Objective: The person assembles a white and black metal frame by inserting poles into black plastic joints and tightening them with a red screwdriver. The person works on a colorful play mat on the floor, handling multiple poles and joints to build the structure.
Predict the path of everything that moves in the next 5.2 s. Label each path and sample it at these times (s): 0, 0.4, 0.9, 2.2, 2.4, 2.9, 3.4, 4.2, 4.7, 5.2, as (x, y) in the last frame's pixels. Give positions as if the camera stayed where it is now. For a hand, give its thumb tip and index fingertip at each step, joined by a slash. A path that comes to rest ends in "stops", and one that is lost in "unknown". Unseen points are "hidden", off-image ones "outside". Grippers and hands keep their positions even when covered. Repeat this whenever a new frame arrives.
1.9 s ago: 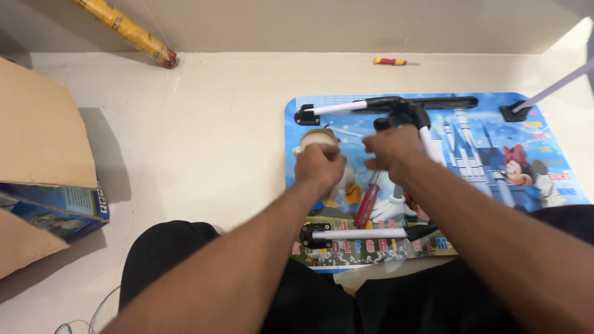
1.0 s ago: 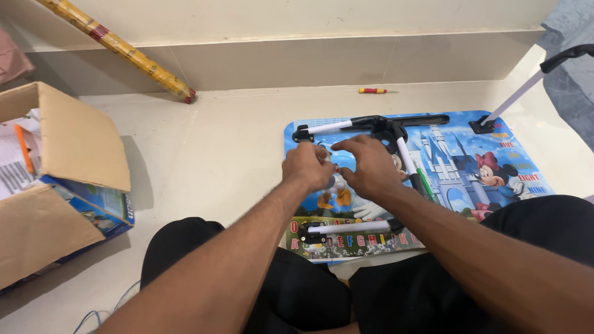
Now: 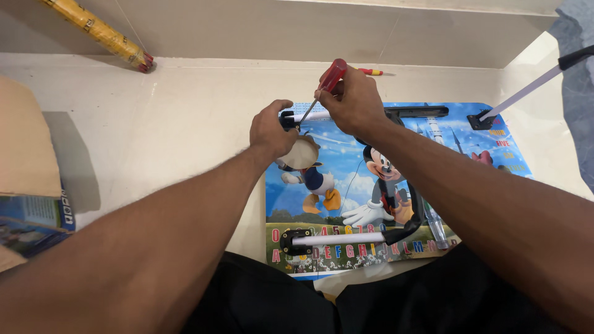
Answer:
red-handled screwdriver: (324, 89) (318, 91) (317, 89) (309, 91) (309, 93) (312, 91) (310, 93) (315, 95) (312, 88) (309, 92)
left hand: (294, 134)/(289, 107) (297, 142)/(297, 115) (295, 144)/(298, 118) (308, 106)/(308, 92) (313, 100)/(307, 90) (311, 104)/(310, 86) (313, 104)/(306, 91) (321, 96)/(315, 85) (313, 97)/(308, 80) (314, 98)/(307, 90)
right hand: (316, 96)/(327, 84) (310, 100)/(319, 89) (311, 97)/(320, 85) (306, 80)/(322, 69) (299, 80)/(323, 74) (308, 79)/(323, 70) (299, 80)/(330, 75) (307, 71)/(330, 75) (316, 74)/(321, 63) (295, 66)/(323, 79)

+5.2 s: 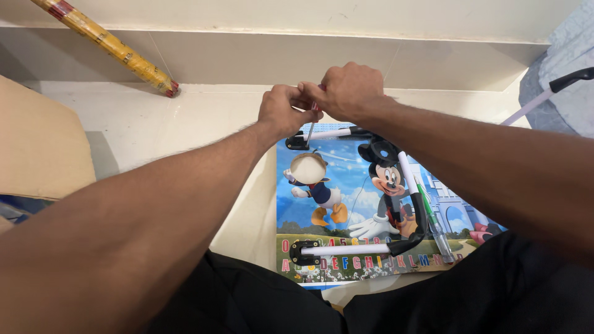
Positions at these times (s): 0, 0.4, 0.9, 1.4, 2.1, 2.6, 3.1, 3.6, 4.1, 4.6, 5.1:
right hand: (302, 88)/(327, 100) (316, 96)/(316, 88) (301, 91)/(324, 98) (317, 100)/(326, 95) (313, 106)/(325, 87) (313, 92)/(326, 91) (311, 96)/(323, 89) (312, 98)/(323, 90) (310, 92)/(323, 86) (313, 101)/(316, 83) (312, 99)/(321, 92)

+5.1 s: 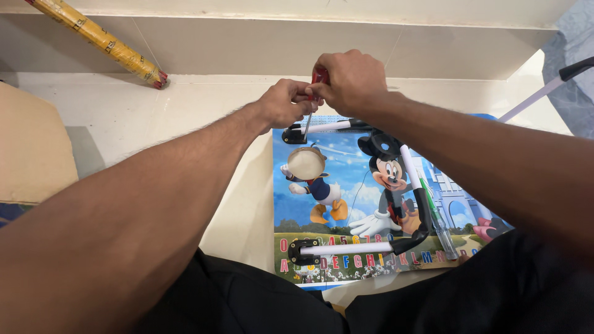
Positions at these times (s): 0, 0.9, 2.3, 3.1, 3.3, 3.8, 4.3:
red-handled screwdriver: (314, 96) (315, 97) (361, 178) (354, 204) (352, 204) (345, 198) (345, 198)
left hand: (314, 108)/(319, 106) (311, 100)/(317, 92) (372, 216)/(363, 201) (363, 227)/(357, 218) (359, 229)/(353, 219) (358, 224)/(348, 213) (403, 184)/(397, 184)
right hand: (312, 88)/(321, 80) (306, 89)/(320, 80) (385, 231)/(386, 219) (369, 237)/(371, 226) (367, 238)/(369, 227) (360, 229)/(368, 223) (414, 196)/(414, 193)

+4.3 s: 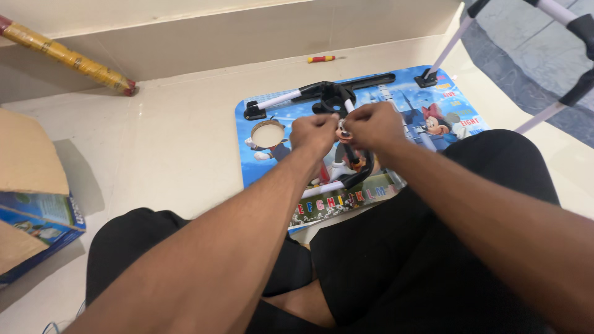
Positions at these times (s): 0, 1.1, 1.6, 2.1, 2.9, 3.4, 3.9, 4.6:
left hand: (336, 116)/(335, 120) (364, 80)/(375, 104) (359, 76)/(373, 96) (296, 150)/(290, 144) (275, 186)/(281, 178) (281, 182)/(280, 177) (274, 180)/(274, 174) (311, 206)/(304, 187)
right hand: (347, 124)/(349, 123) (375, 109)/(381, 111) (375, 100)/(380, 100) (340, 141)/(343, 142) (317, 178)/(324, 176) (317, 179)/(324, 178) (313, 185)/(320, 184) (351, 129)/(354, 136)

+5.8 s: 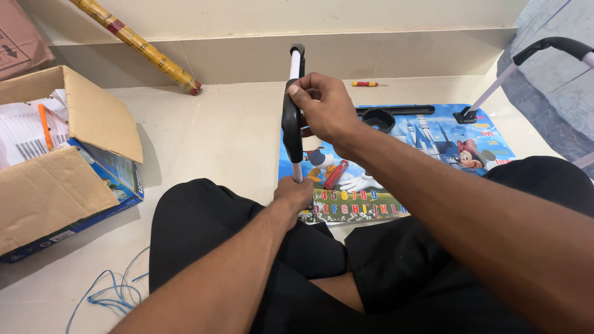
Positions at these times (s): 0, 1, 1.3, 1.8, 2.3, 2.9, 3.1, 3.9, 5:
white and black U-shaped leg frame: (293, 91) (289, 118) (290, 130) (294, 133) (294, 133) (295, 132) stops
left hand: (308, 181)/(305, 185) (301, 128)/(301, 120) (306, 126)/(303, 109) (307, 129)/(301, 111) (307, 129)/(298, 109) (306, 129)/(297, 109) (307, 127)/(297, 109) (309, 131)/(295, 108) (307, 127)/(296, 111)
right hand: (291, 88)/(290, 95) (318, 116)/(319, 114) (312, 113)/(311, 110) (312, 114)/(307, 112) (311, 116)/(308, 113) (308, 114)/(310, 113) (309, 114)/(309, 113) (310, 115)/(309, 114) (310, 119)/(309, 116)

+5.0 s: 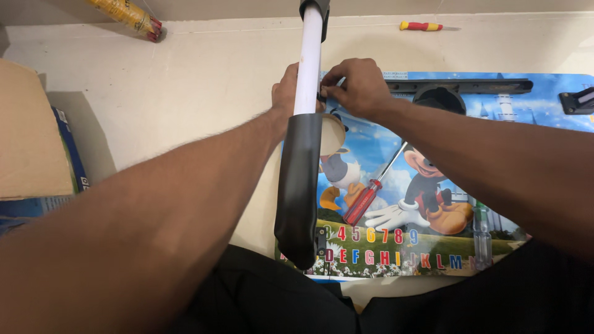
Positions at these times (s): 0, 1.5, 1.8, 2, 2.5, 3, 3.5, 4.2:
red-handled screwdriver: (372, 188) (408, 140) (453, 104) (517, 71) (439, 45) (371, 49) (350, 38) (346, 38)
white and black U-shaped leg frame: (304, 109) (312, 143) stops
left hand: (323, 102)/(308, 69) (252, 104)/(260, 107) (305, 31)/(304, 11) (328, 28)/(326, 9) (310, 122)/(289, 105) (322, 123)/(313, 107) (325, 111)/(320, 97) (327, 113)/(318, 104)
right hand: (329, 91)/(327, 84) (398, 151)/(400, 161) (444, 109)/(468, 101) (493, 59)/(506, 59) (430, 33)/(431, 28) (364, 41)/(366, 38) (346, 32)/(349, 30) (342, 35)/(345, 30)

